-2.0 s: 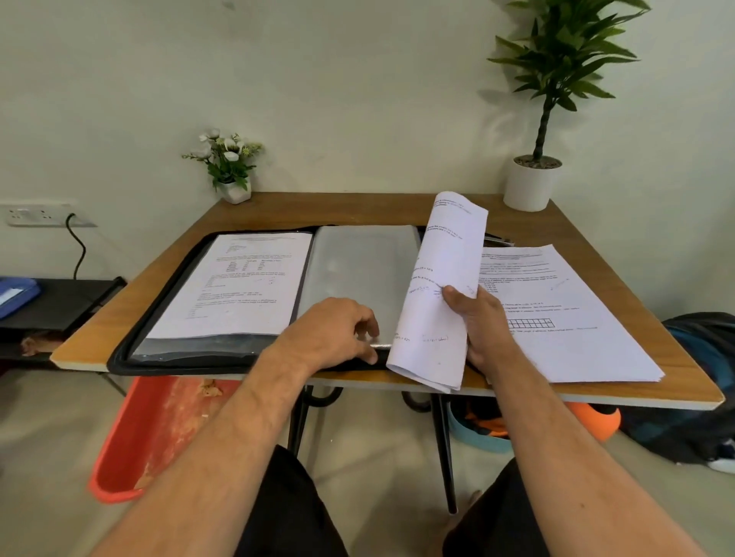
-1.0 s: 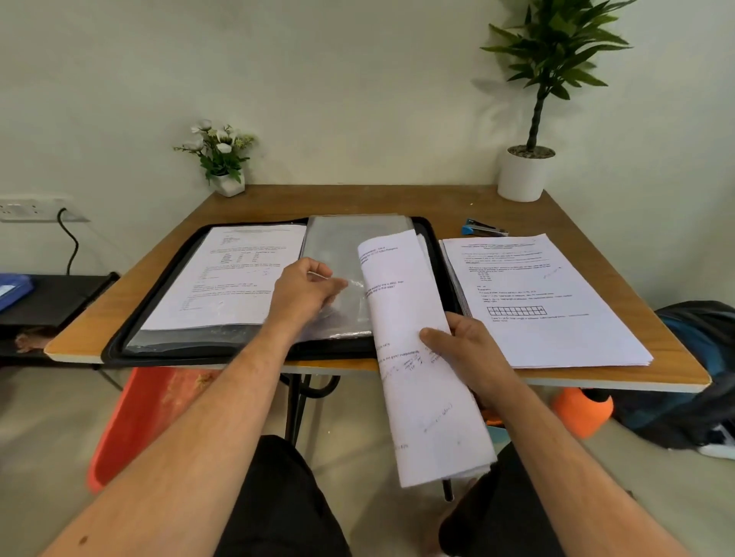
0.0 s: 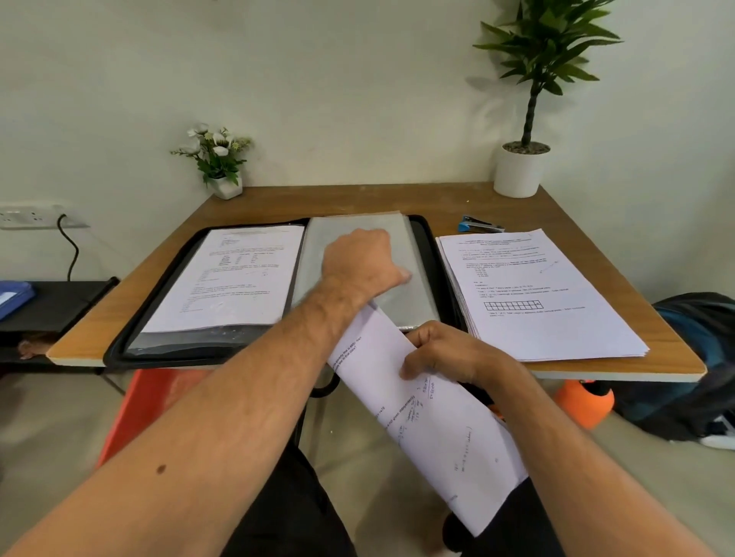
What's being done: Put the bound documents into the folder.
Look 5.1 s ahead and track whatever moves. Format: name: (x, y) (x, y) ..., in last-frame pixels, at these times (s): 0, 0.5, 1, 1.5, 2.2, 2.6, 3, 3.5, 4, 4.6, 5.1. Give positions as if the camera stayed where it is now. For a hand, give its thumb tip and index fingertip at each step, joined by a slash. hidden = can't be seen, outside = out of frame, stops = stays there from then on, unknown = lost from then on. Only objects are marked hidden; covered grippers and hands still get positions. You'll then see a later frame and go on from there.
stapled white printed document: (427, 413) (417, 394) (364, 354) (363, 311) (364, 278) (353, 268) (343, 265) (346, 269) (360, 283) (359, 267) (357, 266)
left hand: (413, 271)/(384, 259) (398, 270)/(386, 265) (415, 276)/(400, 293) (416, 279)/(405, 289) (425, 279)/(419, 283) (416, 266)/(410, 272) (398, 265)/(388, 271) (369, 281)/(383, 254) (348, 329)/(366, 258) (373, 293)/(380, 280) (372, 289)/(376, 284)
right hand: (404, 376)/(393, 374) (399, 353)/(400, 360) (349, 381)/(353, 340) (363, 369)/(358, 328) (393, 316)/(392, 334) (377, 311)/(370, 321) (368, 309)/(371, 315) (358, 319)/(368, 281) (400, 329)/(399, 337) (381, 305)/(390, 288) (376, 309)/(424, 264)

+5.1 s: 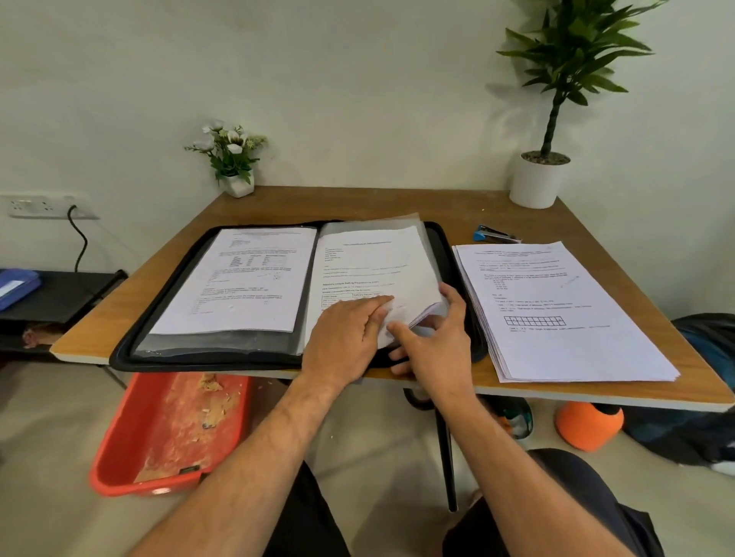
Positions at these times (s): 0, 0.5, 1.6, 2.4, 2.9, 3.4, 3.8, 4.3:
stapled white printed document: (372, 279) (373, 277) (379, 271) (375, 270) (300, 221) (250, 275) (238, 280) (238, 280)
black folder with clear plastic sleeves: (305, 292) (304, 295) (309, 292) (307, 293) (327, 293) (310, 291) (302, 292) (302, 292)
left hand: (386, 304)/(390, 297) (383, 310)/(390, 301) (361, 326)/(366, 297) (391, 341)/(387, 297) (271, 268)/(287, 257) (225, 329)/(213, 323) (280, 319)/(235, 301) (459, 309)/(459, 291)
right hand: (390, 324)/(441, 280) (398, 320)/(397, 324) (410, 322)/(403, 333) (414, 314)/(400, 315) (320, 291)/(324, 273) (298, 335)/(289, 324) (334, 319)/(324, 306) (529, 302)/(521, 286)

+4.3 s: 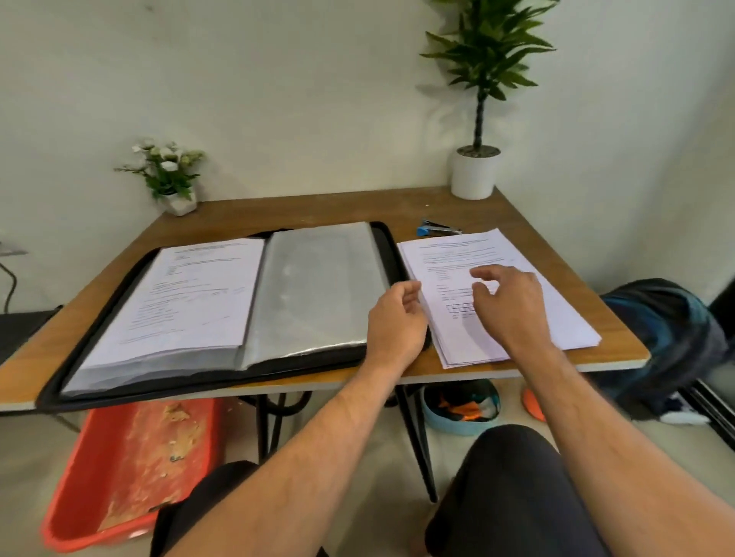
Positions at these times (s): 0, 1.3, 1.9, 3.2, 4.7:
stapled document with grid diagram: (488, 293) (524, 270) (516, 285) (353, 329) (394, 318)
left hand: (415, 298)/(414, 281) (447, 276)/(433, 267) (457, 262)/(458, 256) (303, 326)/(316, 309) (347, 330)/(354, 300)
right hand: (479, 285)/(472, 271) (578, 284)/(577, 280) (566, 283)/(564, 279) (403, 312)/(402, 309) (393, 305)/(398, 304)

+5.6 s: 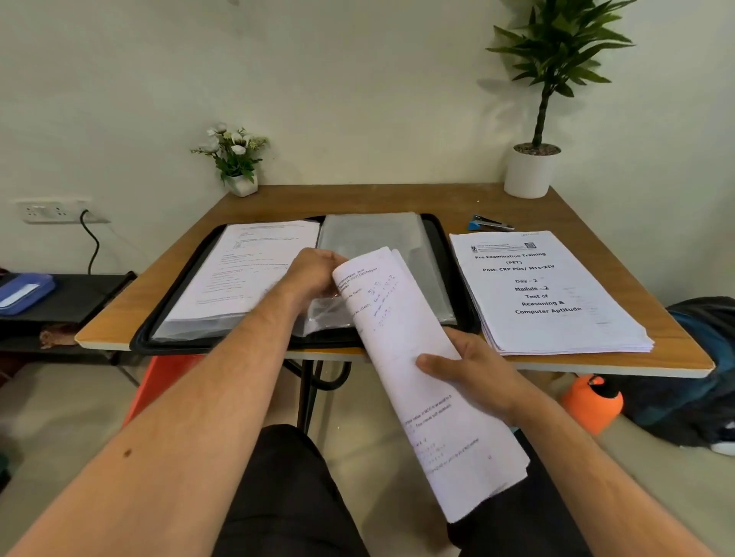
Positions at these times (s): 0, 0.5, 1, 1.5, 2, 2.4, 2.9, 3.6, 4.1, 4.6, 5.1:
stapled document with grid diagram: (423, 379) (424, 411) (433, 409) (364, 359) (379, 317) (391, 287) (378, 279) (372, 276) (373, 257) (378, 264) (376, 264)
left hand: (345, 273)/(352, 274) (412, 289)/(381, 278) (417, 280)/(385, 277) (400, 275)/(394, 277) (402, 278)/(400, 281) (408, 275)/(408, 265) (424, 260)/(425, 259) (397, 273)/(393, 249) (410, 283)/(413, 285) (357, 271)/(361, 281) (351, 280)/(365, 285)
right hand: (420, 357)/(410, 344) (404, 384)/(393, 376) (414, 368)/(408, 364) (362, 377)/(363, 341) (376, 351)/(378, 324) (413, 317)/(411, 314) (392, 309)/(386, 313) (411, 326)/(410, 330) (403, 298)/(426, 295) (421, 296)/(441, 271) (418, 293)/(413, 296)

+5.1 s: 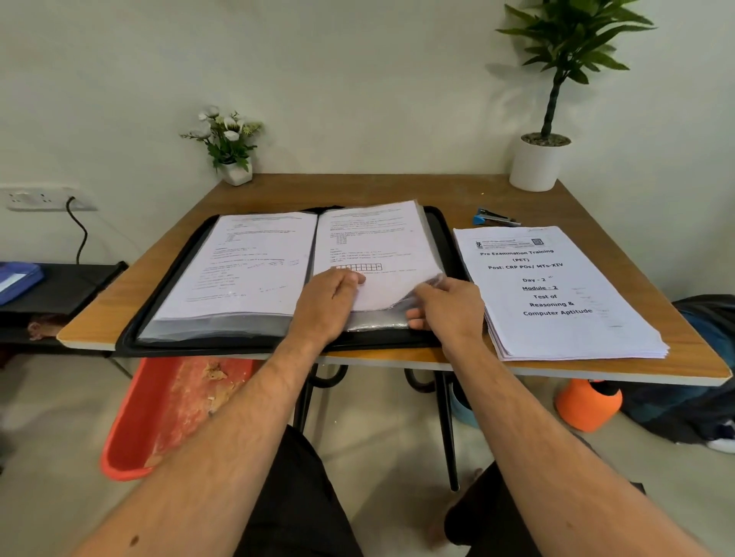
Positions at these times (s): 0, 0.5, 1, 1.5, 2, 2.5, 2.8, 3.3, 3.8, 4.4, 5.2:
stapled document with grid diagram: (374, 254) (356, 219) (254, 256) (240, 261) stops
Pre Examination Training booklet: (548, 289) (548, 289) (548, 289) (548, 289) (548, 289) (548, 289) (548, 289) (554, 286) (569, 259) (468, 273) (446, 277)
left hand: (349, 273)/(363, 278) (373, 262)/(361, 246) (225, 299)/(183, 309) (296, 291)/(248, 259) (470, 276)/(476, 258) (466, 240)/(468, 223) (461, 242)/(447, 228) (470, 222)/(459, 217) (490, 236)/(495, 214) (401, 250)/(406, 237) (425, 255)/(421, 233)
right hand: (420, 287)/(415, 291) (375, 240)/(359, 219) (345, 293)/(334, 269) (374, 280)/(362, 261) (547, 283)/(541, 262) (577, 292)/(572, 282) (575, 293)/(570, 285) (576, 291)/(576, 282) (595, 276)/(615, 260) (508, 273)/(506, 270) (451, 299)/(467, 255)

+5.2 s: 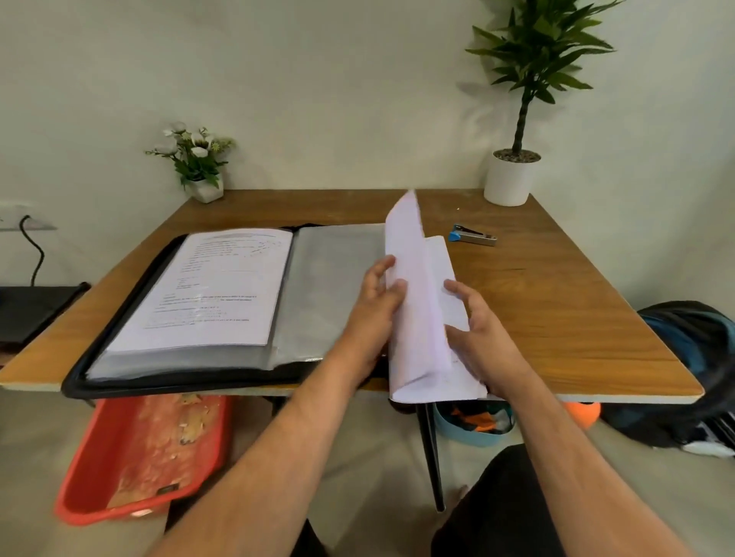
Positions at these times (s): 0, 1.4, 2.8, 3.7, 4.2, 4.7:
Pre Examination Training booklet: (423, 310) (454, 342) (417, 460) (336, 398) (342, 354) (357, 303)
left hand: (402, 282)/(398, 259) (336, 330)/(350, 323) (385, 311)/(360, 303) (387, 296)/(386, 298) (385, 293)/(385, 291) (402, 297)/(400, 294)
right hand: (430, 326)/(445, 281) (459, 331)/(452, 317) (411, 419)/(396, 422) (337, 425)/(333, 364) (319, 408)/(334, 356) (370, 363)/(376, 359)

